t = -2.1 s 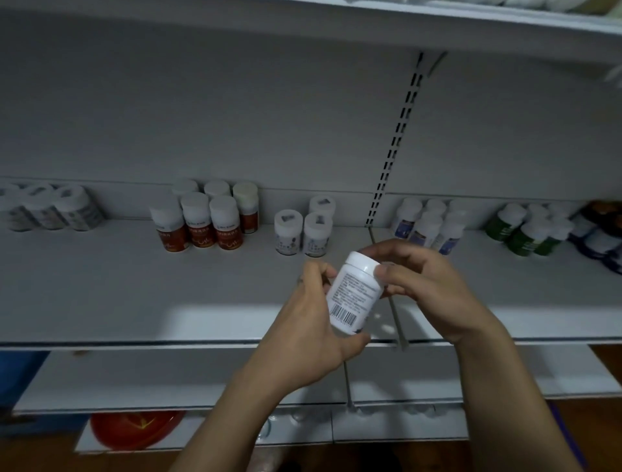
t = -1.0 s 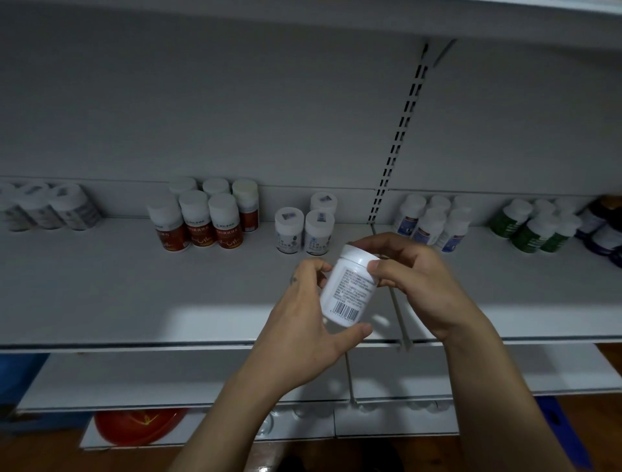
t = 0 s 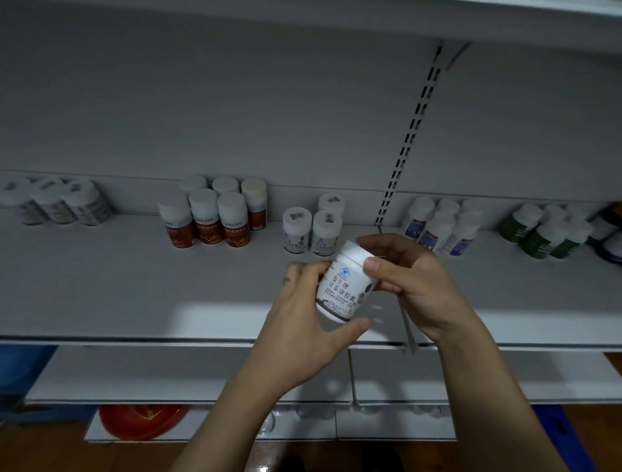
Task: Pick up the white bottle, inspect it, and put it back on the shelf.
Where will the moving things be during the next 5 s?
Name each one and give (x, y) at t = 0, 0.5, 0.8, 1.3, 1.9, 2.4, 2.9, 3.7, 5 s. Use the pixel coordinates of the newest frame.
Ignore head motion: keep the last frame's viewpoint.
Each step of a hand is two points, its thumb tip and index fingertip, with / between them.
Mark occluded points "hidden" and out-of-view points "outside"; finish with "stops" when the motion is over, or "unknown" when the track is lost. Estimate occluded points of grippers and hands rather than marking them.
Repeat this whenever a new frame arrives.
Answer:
white wide-lidded bottle: (346, 282) (344, 272) (340, 272) (333, 264) (334, 266) (335, 267) (334, 279) (319, 279) (292, 181)
left hand: (371, 322)/(341, 267) (362, 300)/(331, 260) (362, 307)/(331, 261) (345, 291)/(316, 249) (355, 299)/(331, 254) (330, 295)/(324, 246) (351, 305)/(328, 257) (328, 308)/(306, 264) (283, 255)/(263, 226)
right hand: (363, 266)/(358, 245) (372, 258)/(353, 234) (352, 269)/(346, 226) (350, 256)/(336, 234) (344, 260)/(337, 240) (340, 291)/(335, 241) (334, 269)/(336, 255) (333, 274)/(332, 254) (290, 167)/(301, 159)

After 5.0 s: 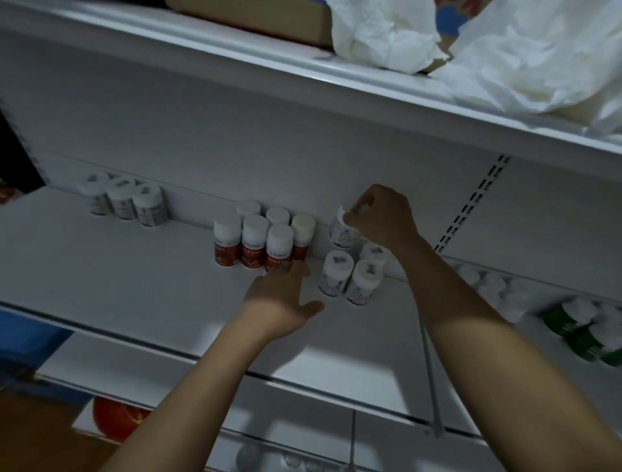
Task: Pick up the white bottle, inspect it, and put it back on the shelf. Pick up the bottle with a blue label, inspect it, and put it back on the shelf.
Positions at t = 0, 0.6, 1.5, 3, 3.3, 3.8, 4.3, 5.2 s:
white wide-lidded bottle: (345, 228) (346, 229) (344, 247) (358, 251) stops
white bottle with blue label: (512, 308) (512, 308) (512, 308) (539, 318) (537, 321) outside outside outside
left hand: (323, 299)/(308, 265) (331, 311)/(319, 281) (321, 319)/(309, 290) (523, 357)/(502, 327) (525, 360)/(498, 329) (578, 399)/(536, 347) outside outside
right hand: (347, 215)/(359, 210) (347, 219)/(356, 214) (347, 242)/(354, 245) (512, 316)/(522, 306) (510, 308)/(520, 303) (565, 353)/(573, 339) outside outside

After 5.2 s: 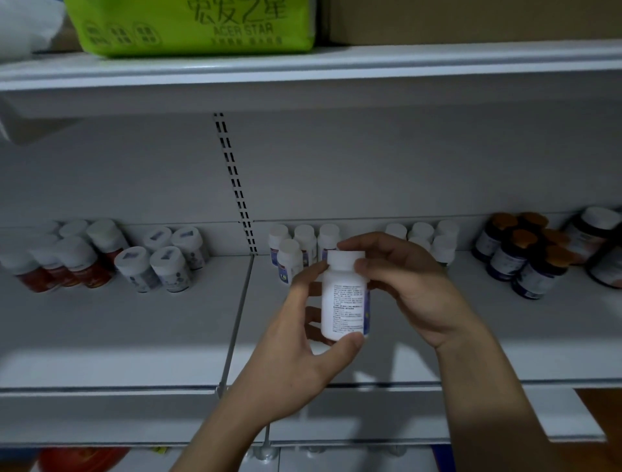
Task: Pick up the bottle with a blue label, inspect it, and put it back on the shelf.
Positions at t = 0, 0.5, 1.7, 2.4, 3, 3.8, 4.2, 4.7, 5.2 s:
white bottle with blue label: (345, 296) (346, 298) (332, 307) (340, 302) (338, 307) (333, 301) (334, 301) (330, 297) (338, 296)
left hand: (366, 340)/(338, 265) (366, 335)/(343, 265) (364, 351)/(328, 285) (367, 345)/(335, 284) (367, 348)/(324, 279) (355, 339)/(329, 278) (355, 341)/(329, 281) (341, 319)/(332, 285) (365, 330)/(346, 284)
right hand: (352, 266)/(338, 249) (350, 272)/(340, 253) (343, 272)/(328, 258) (350, 274)/(333, 254) (347, 284)/(336, 262) (358, 266)/(338, 248) (351, 276)/(340, 257) (348, 270)/(330, 253) (342, 267)/(335, 247)

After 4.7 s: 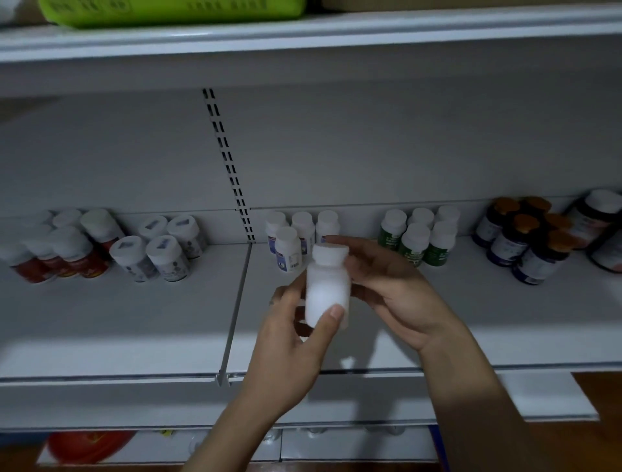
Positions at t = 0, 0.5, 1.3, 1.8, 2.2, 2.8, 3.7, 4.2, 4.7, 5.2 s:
white bottle with blue label: (328, 286) (336, 285) (340, 271) (322, 290) (319, 251) (294, 249) (221, 242) stops
white bottle with blue label: (288, 249) (288, 249) (288, 249) (288, 249) (288, 249) (277, 249) (256, 293) (261, 307) (248, 302) (227, 294)
left hand: (339, 307)/(330, 274) (363, 319)/(344, 272) (359, 304)/(336, 263) (326, 317)/(310, 277) (280, 319)/(266, 290) (267, 307)/(256, 276) (277, 336)/(275, 284) (289, 369)/(267, 274) (253, 340)/(253, 274) (256, 333)/(236, 278)
right hand: (346, 258)/(327, 241) (340, 255)/(333, 235) (341, 233)/(341, 243) (324, 274)/(323, 253) (318, 244)/(326, 231) (287, 244)/(297, 233) (276, 290)/(284, 253) (288, 279)/(287, 249) (278, 277)/(259, 257) (254, 265)/(245, 254)

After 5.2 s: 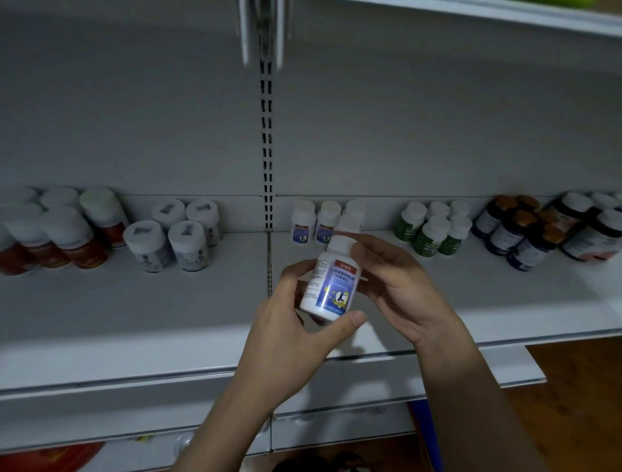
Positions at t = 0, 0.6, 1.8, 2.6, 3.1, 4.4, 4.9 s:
white bottle with blue label: (332, 279) (323, 278) (332, 274) (323, 285) (329, 289) (315, 238) (319, 236)
left hand: (366, 316)/(327, 264) (344, 313)/(318, 271) (354, 297)/(334, 270) (341, 320)/(321, 266) (338, 321)/(325, 270) (298, 263)/(291, 235) (310, 259)/(300, 233)
right hand: (352, 250)/(334, 240) (336, 242)/(322, 232) (345, 257)/(337, 228) (334, 285)/(322, 245) (336, 304)/(331, 263) (315, 227)/(327, 218) (369, 215)/(354, 192)

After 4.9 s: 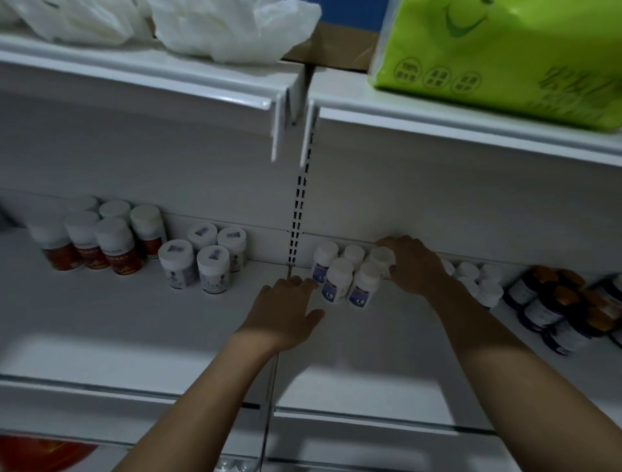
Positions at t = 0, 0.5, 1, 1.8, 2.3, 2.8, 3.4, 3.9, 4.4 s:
white bottle with blue label: (380, 260) (391, 272) (405, 311) (376, 387) (391, 412) (386, 418) (389, 388) (382, 374) (369, 379)
left hand: (324, 303)/(319, 275) (343, 301)/(338, 275) (379, 330)/(372, 284) (417, 403)/(396, 297) (416, 411)/(404, 306) (404, 395)/(388, 312) (397, 387)/(378, 307) (397, 385)/(377, 304) (375, 352)/(363, 298)
right hand: (392, 266)/(379, 240) (381, 277)/(384, 253) (418, 306)/(410, 280) (411, 320)/(393, 297) (405, 321)/(402, 298) (403, 324)/(392, 290) (410, 310)/(394, 292) (407, 312)/(397, 278) (400, 316)/(387, 280)

